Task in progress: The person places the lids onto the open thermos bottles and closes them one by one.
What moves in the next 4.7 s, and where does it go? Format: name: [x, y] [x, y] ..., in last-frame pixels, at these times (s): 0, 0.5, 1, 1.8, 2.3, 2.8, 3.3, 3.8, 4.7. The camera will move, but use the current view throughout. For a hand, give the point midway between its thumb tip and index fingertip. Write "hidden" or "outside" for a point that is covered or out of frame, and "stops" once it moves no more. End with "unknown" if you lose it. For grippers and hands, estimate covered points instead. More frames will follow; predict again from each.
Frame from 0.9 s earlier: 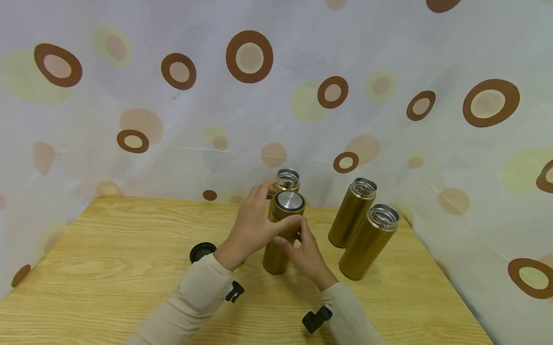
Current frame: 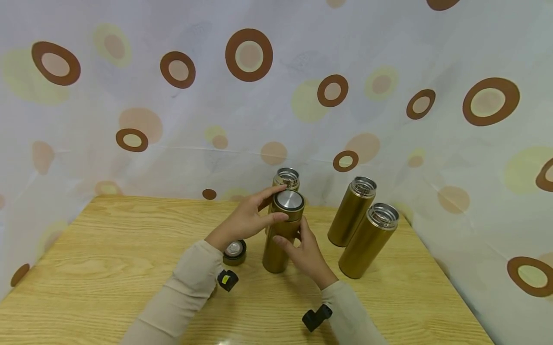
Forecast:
left hand: [293, 199] [296, 199] [305, 205] [302, 205] [299, 204] [297, 206] [297, 206] [297, 205] [294, 218]
right hand: [288, 220] [288, 221] [290, 221] [289, 220] [288, 222] [287, 220] [288, 220] [288, 220] [326, 272]

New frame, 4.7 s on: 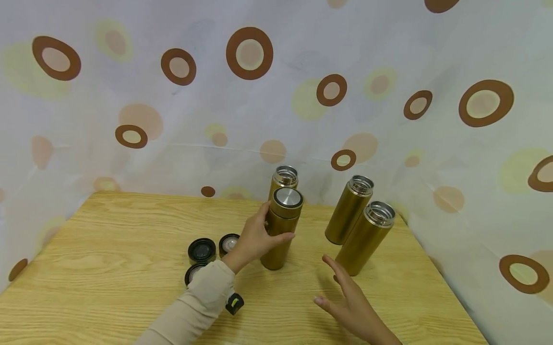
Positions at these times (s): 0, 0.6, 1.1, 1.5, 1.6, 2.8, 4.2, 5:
gold thermos bottle: [279, 238] [275, 236] [209, 195] [165, 209] [163, 210] [154, 211] stops
gold thermos lid with steel top: [287, 202] [281, 200] [203, 159] [163, 171] [160, 172] [144, 175] stops
gold thermos bottle: [283, 182] [283, 182] [283, 182] [283, 182] [283, 182] [283, 182] [283, 182] [281, 203]
left hand: [293, 215] [289, 213] [222, 178] [178, 185] [176, 187] [162, 191] [195, 207] [212, 231]
right hand: [323, 269] [325, 269] [325, 268] [325, 269] [325, 269] [317, 269] [302, 196] [287, 190]

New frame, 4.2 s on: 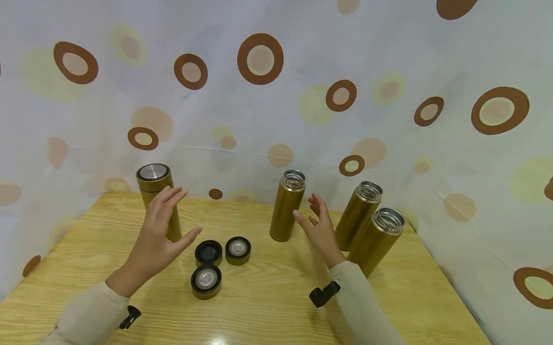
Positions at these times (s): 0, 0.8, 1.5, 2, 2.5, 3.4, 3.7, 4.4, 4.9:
gold thermos bottle: [287, 206] [288, 206] [295, 222] [297, 236] stops
gold thermos lid with steel top: [206, 282] [206, 282] [206, 282] [206, 282] [206, 282] [207, 280] [206, 280] [205, 281] [207, 259]
left hand: [203, 208] [219, 233] [224, 247] [217, 254] [216, 266] [217, 277] [216, 277] [215, 278] [215, 257]
right hand: [309, 200] [294, 194] [301, 207] [303, 222] [303, 225] [303, 226] unknown

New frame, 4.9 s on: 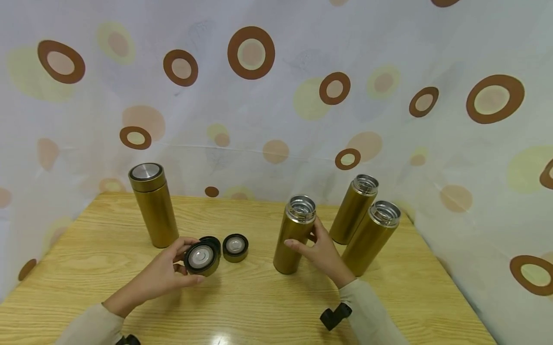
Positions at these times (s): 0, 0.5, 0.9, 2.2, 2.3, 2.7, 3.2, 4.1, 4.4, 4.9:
gold thermos lid with steel top: [201, 259] [207, 236] [233, 221] [301, 199] [302, 199] [303, 204] stops
left hand: [212, 256] [218, 225] [240, 215] [314, 197] [316, 197] [315, 201] stops

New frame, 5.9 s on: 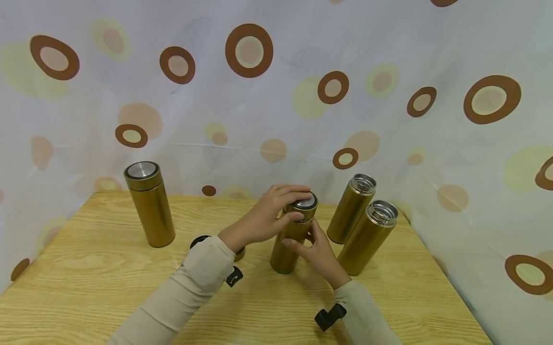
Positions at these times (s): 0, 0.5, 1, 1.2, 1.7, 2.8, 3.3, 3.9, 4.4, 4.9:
gold thermos bottle: [289, 241] [289, 241] [287, 251] [287, 249] [289, 240] [287, 253] [290, 240] [287, 250] [287, 250] [289, 241]

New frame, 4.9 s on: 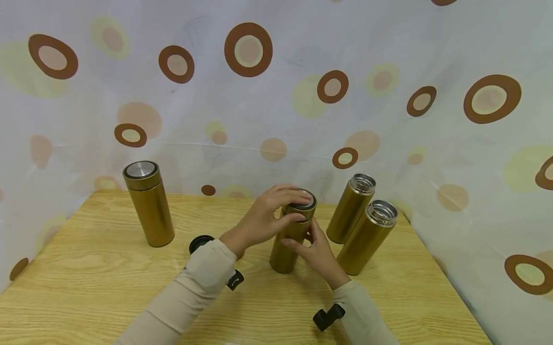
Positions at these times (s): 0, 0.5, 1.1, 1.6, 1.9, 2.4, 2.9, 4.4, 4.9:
gold thermos bottle: [289, 241] [287, 248] [288, 244] [288, 241] [287, 244] [287, 253] [288, 243] stops

